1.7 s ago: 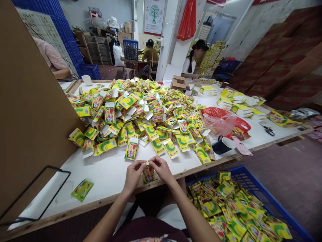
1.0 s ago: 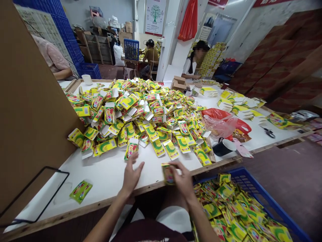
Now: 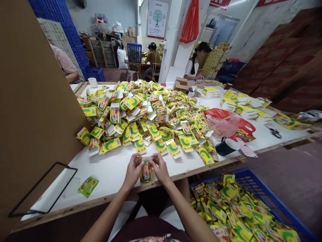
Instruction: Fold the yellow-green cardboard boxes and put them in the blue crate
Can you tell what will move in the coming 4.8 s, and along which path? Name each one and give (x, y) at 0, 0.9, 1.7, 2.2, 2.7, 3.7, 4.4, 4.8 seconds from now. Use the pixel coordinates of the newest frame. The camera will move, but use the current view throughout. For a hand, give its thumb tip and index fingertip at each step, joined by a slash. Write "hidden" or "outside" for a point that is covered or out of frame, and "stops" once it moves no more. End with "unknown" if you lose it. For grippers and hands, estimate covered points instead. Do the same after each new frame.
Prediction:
yellow-green cardboard box: (140, 145) (140, 145) (151, 171) (155, 170) (154, 170) hidden hidden hidden
yellow-green cardboard box: (174, 149) (174, 149) (174, 149) (174, 149) (174, 149) (174, 149) (158, 167) (158, 167)
left hand: (145, 162)/(144, 158) (144, 162)/(147, 160) (147, 163)/(146, 159) (151, 167)/(151, 162) (153, 166)/(154, 163) (152, 164)/(152, 159) (158, 166)/(159, 160) (158, 161)/(158, 155)
right hand: (151, 160)/(149, 159) (156, 164)/(153, 164) (154, 164)/(155, 160) (159, 162)/(157, 159) (156, 165)/(154, 162) (202, 168)/(197, 167) (166, 163)/(167, 158) (165, 159)/(163, 156)

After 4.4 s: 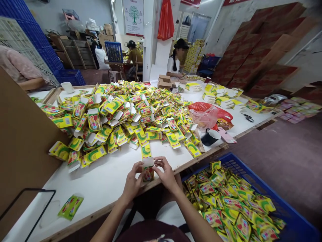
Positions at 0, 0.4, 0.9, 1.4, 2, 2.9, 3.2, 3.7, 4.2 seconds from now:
left hand: (145, 171)/(146, 164) (145, 166)/(144, 159) (145, 165)/(145, 163) (144, 168)/(146, 166) (147, 167)/(148, 164) (145, 169)/(145, 164) (144, 169)/(144, 164) (145, 169)/(147, 166) (143, 158)/(152, 153)
right hand: (153, 167)/(153, 161) (152, 162)/(150, 160) (148, 162)/(147, 161) (148, 164)/(147, 165) (149, 166)/(151, 165) (149, 164)/(150, 164) (147, 163)/(148, 165) (148, 167)/(147, 164) (193, 172)/(190, 169)

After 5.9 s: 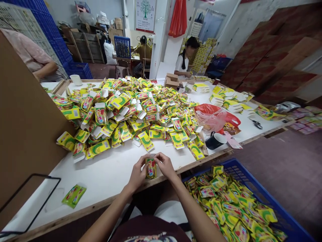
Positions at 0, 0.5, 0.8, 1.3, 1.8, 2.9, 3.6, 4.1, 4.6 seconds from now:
yellow-green cardboard box: (146, 141) (146, 141) (146, 141) (146, 141) (148, 135) (153, 169) (150, 172) hidden hidden
left hand: (148, 165)/(150, 157) (148, 162)/(149, 160) (147, 162)/(148, 161) (147, 167)/(149, 161) (152, 145)/(156, 142) unknown
right hand: (155, 159)/(154, 159) (152, 159)/(150, 160) (151, 160)/(150, 160) (156, 163)/(154, 162) (200, 180)/(197, 175) (151, 160)/(149, 157) (149, 162)/(148, 163) (206, 177)/(204, 176) (167, 168)/(164, 170)

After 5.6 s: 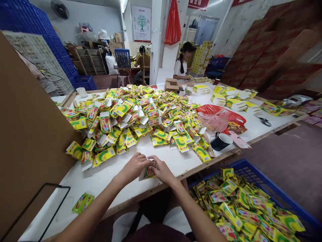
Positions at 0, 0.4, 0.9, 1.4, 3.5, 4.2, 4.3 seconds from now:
yellow-green cardboard box: (148, 171) (148, 170) (148, 176) (148, 179) hidden hidden hidden
yellow-green cardboard box: (160, 141) (160, 141) (160, 141) (160, 141) (146, 175) (145, 179) (145, 179)
left hand: (148, 165)/(151, 165) (147, 170)/(142, 165) (145, 173)/(147, 168) (146, 172)/(147, 169) (145, 175)/(143, 170) (141, 168)/(142, 169) (140, 168)/(142, 169)
right hand: (152, 168)/(148, 159) (154, 167)/(155, 165) (153, 167)/(150, 167) (150, 169)/(147, 168) (150, 170)/(148, 167) (145, 166)/(143, 168) (145, 165)/(143, 168)

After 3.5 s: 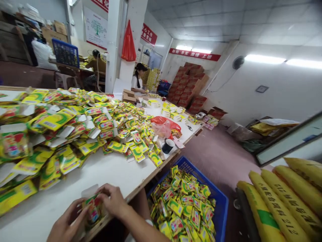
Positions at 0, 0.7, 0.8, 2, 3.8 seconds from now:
yellow-green cardboard box: (94, 207) (87, 216) (86, 216) hidden hidden
yellow-green cardboard box: (137, 153) (137, 153) (137, 153) (137, 153) (105, 201)
left hand: (90, 209)/(89, 201) (84, 200)/(87, 201) (83, 201)/(87, 201) (117, 199)/(113, 199) (104, 196)/(103, 192)
right hand: (100, 197)/(96, 195) (91, 195)/(89, 198) (92, 194)/(89, 199) (171, 195)/(167, 194) (106, 189)/(104, 189)

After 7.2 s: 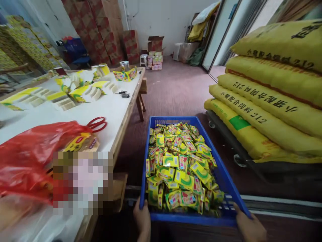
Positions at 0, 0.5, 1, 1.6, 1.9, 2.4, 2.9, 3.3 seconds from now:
blue plastic crate: (184, 169) (177, 125) (174, 95) (162, 77) (154, 72) (141, 68) (126, 66) (113, 66)
left hand: (142, 200)/(141, 196) (157, 141)/(154, 142) (163, 103)/(161, 106) (158, 83)/(157, 84) (152, 76)/(152, 78) (142, 70)/(142, 71) (129, 67)/(129, 68) (118, 67)/(118, 68)
right hand: (233, 203)/(243, 213) (210, 136)/(212, 138) (196, 97)/(197, 100) (177, 75)/(177, 77) (165, 69)/(166, 70) (149, 65)/(150, 66) (131, 64)/(132, 65) (118, 64)/(119, 65)

